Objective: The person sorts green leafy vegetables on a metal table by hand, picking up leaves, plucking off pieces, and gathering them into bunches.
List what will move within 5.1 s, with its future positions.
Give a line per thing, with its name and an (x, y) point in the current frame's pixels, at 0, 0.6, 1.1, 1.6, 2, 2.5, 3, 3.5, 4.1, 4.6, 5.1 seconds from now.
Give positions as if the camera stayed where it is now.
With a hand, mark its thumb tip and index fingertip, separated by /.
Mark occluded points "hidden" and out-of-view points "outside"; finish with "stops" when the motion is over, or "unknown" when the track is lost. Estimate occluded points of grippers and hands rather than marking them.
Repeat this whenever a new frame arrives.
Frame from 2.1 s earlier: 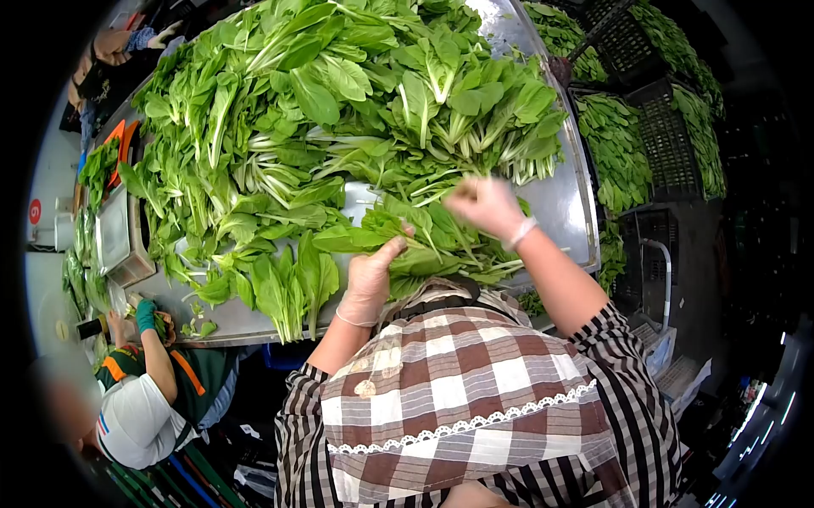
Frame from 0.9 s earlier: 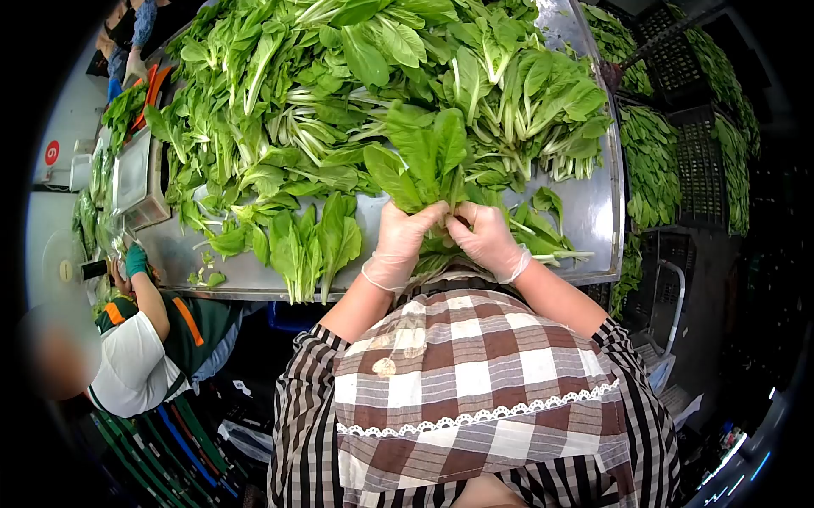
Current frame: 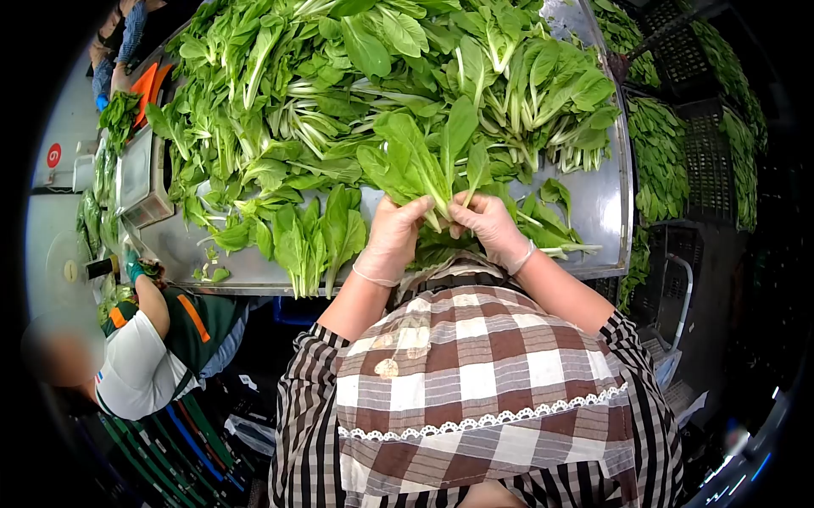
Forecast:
bunch of leafy greens: (413, 165) (419, 167) (423, 162) (371, 217) (424, 198) (366, 190) (391, 161) (359, 210) (387, 204) (374, 201) (328, 232)
green leafy stalk: hidden hidden hidden (504, 40) (500, 27) (503, 39) (422, 146) hidden hidden hidden hidden
left hand: (428, 199)/(426, 180) (428, 204)/(427, 184) (443, 215)/(435, 183) (397, 241)/(392, 221) (421, 229)/(422, 210) (397, 207)/(396, 185) (417, 193)/(408, 164) (386, 226)/(386, 213) (406, 232)/(414, 216) (399, 222)/(402, 200) (322, 255)/(275, 246)
right hand: (449, 208)/(449, 207) (453, 206)/(445, 213) (449, 213)/(442, 215) (503, 225)/(507, 217) (494, 60)/(521, 52) (517, 94)/(509, 86) (450, 193)/(435, 200) (448, 225)/(452, 223) (492, 72)/(492, 73) (503, 76)/(506, 72) (533, 134)/(536, 132)

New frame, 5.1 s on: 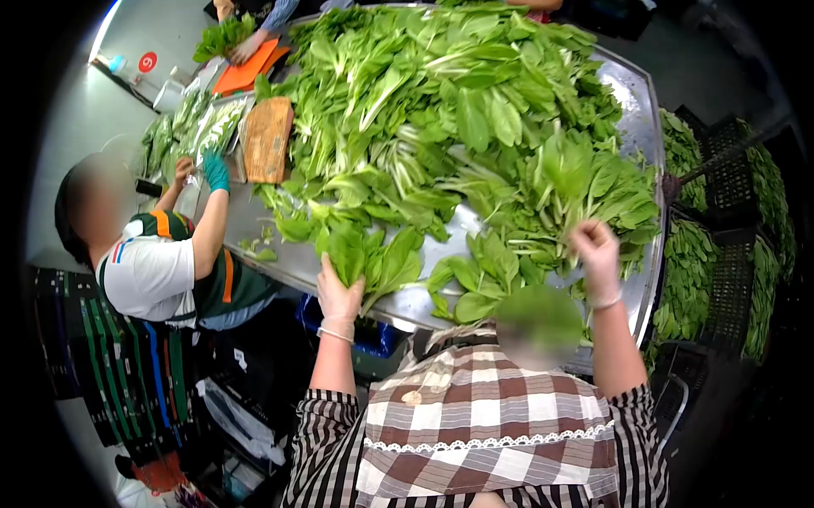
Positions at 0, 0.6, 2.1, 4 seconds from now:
bunch of leafy greens: hidden hidden (387, 85) (452, 270)
green leafy stalk: hidden hidden (564, 156) (587, 157)
left hand: (361, 278)/(323, 253) (372, 275)/(347, 247) (375, 121)/(366, 114) (491, 301)/(498, 294)
right hand: (572, 231)/(575, 230) (502, 234)/(501, 218) (589, 181)/(589, 181) (570, 218)/(583, 208)

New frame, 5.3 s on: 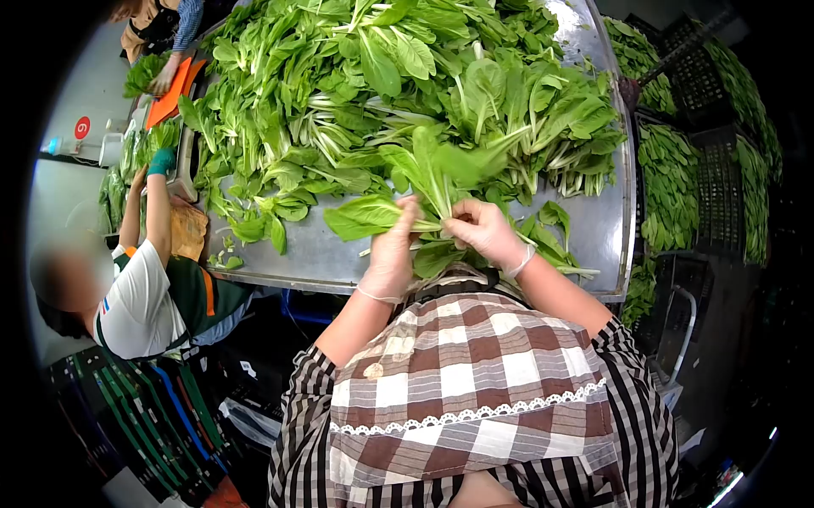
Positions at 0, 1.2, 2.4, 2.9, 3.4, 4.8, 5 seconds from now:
bunch of leafy greens: (369, 216) (395, 205) (416, 202) (393, 192) (421, 178) (380, 194) (383, 190)
green leafy stalk: hidden hidden (526, 105) (442, 162) hidden hidden hidden
left hand: (414, 208)/(412, 199) (417, 216)/(428, 205) (402, 233)/(393, 216) (420, 211)/(422, 200) (436, 213)/(437, 199) (422, 210)/(418, 200) (424, 210)/(419, 199)
right hand: (445, 224)/(447, 224) (440, 226)/(436, 241) (533, 143)/(520, 138) (469, 203)/(476, 200) (447, 227)/(451, 227) (440, 219)/(440, 220) (432, 224)/(432, 223)

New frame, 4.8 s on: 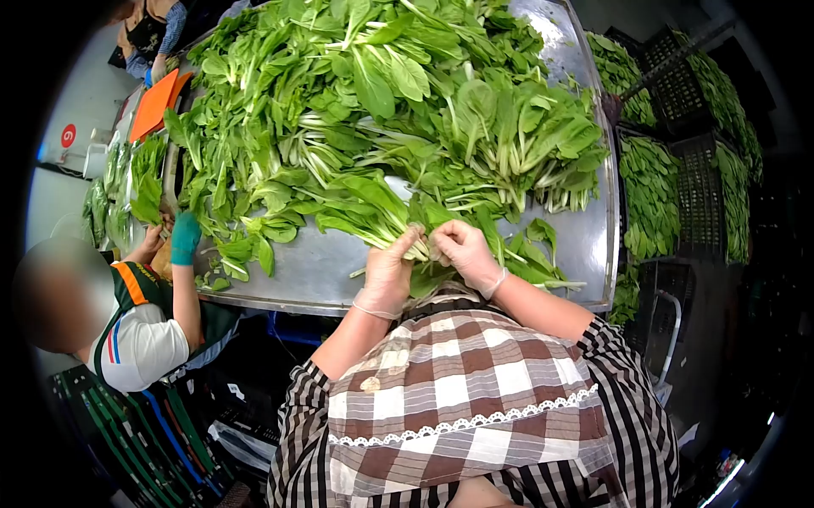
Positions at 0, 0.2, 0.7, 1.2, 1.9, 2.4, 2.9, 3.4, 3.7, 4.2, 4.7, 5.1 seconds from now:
bunch of leafy greens: (371, 216) (375, 212) (364, 217) (377, 216) (385, 206) (395, 212) (376, 202) (378, 209) (370, 209) (360, 212) (366, 208) (369, 221)
green leafy stalk: hidden hidden hidden hidden hidden (520, 134) (458, 174) (440, 183) (445, 171) (419, 173) (477, 224) (454, 199)
right hand: (431, 240)/(430, 240) (423, 245)/(422, 244) (448, 228)/(445, 231) (501, 168)/(494, 171) (431, 247)/(437, 244) (525, 161)/(530, 165) (434, 221)/(441, 218) (426, 233)/(432, 228) (432, 225)/(430, 219) (430, 229)/(435, 221) (435, 235)/(435, 239) (428, 239)/(431, 236)

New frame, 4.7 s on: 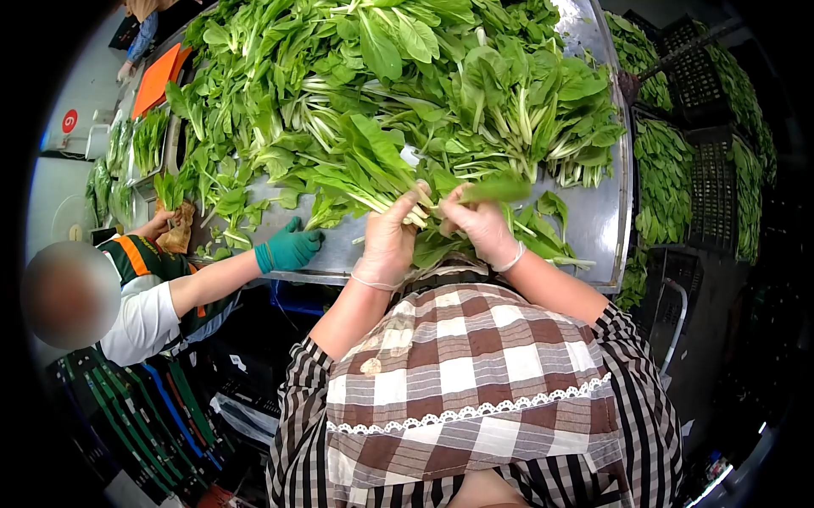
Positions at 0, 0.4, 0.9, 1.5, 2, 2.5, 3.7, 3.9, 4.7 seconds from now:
bunch of leafy greens: (371, 171) (375, 186) (378, 193) (355, 185) (387, 186) (382, 180) (369, 166) (373, 166) (357, 191)
green leafy stalk: (490, 192) (465, 165) hidden hidden hidden hidden hidden hidden hidden
left hand: (414, 194)/(411, 181) (421, 203)/(413, 178) (428, 205)/(420, 188) (410, 198)/(398, 177) (432, 215)/(426, 191) (417, 201)/(416, 189) (402, 204)/(401, 185) (405, 208)/(407, 192) (412, 230)/(406, 211)
right hand: (444, 202)/(445, 206) (437, 206)/(440, 203) (434, 210)/(431, 212) (448, 230)/(456, 215) (449, 221)/(453, 224) (524, 133)/(537, 135) (438, 215)/(443, 209) (428, 217)/(431, 207) (434, 220)/(431, 213)

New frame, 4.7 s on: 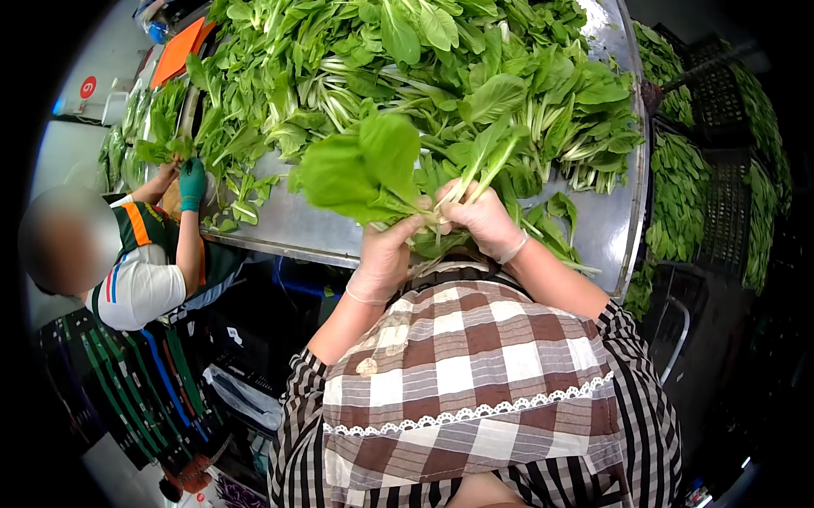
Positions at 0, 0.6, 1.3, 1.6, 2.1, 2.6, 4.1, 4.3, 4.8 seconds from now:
bunch of leafy greens: (366, 171) (341, 187) (344, 187) (348, 176) (317, 184) (335, 213) hidden hidden hidden
small sprig of greens: hidden hidden hidden hidden hidden (503, 92) (434, 173) (428, 180) (440, 167)
left hand: (418, 216)/(414, 196) (363, 230)/(377, 198) (359, 227)/(376, 200) (382, 214)/(387, 192) (366, 215)/(364, 198) (332, 247)/(301, 214) (452, 175)/(461, 171) (452, 183)/(461, 177) (464, 171)/(473, 165)
right hand: (443, 208)/(440, 201) (511, 236)/(511, 221) (461, 215)/(470, 205) (400, 232)/(408, 219) (443, 198)/(449, 205) (499, 127)/(501, 123) (480, 188)/(485, 178) (518, 139)/(534, 143) (519, 137)/(526, 139)

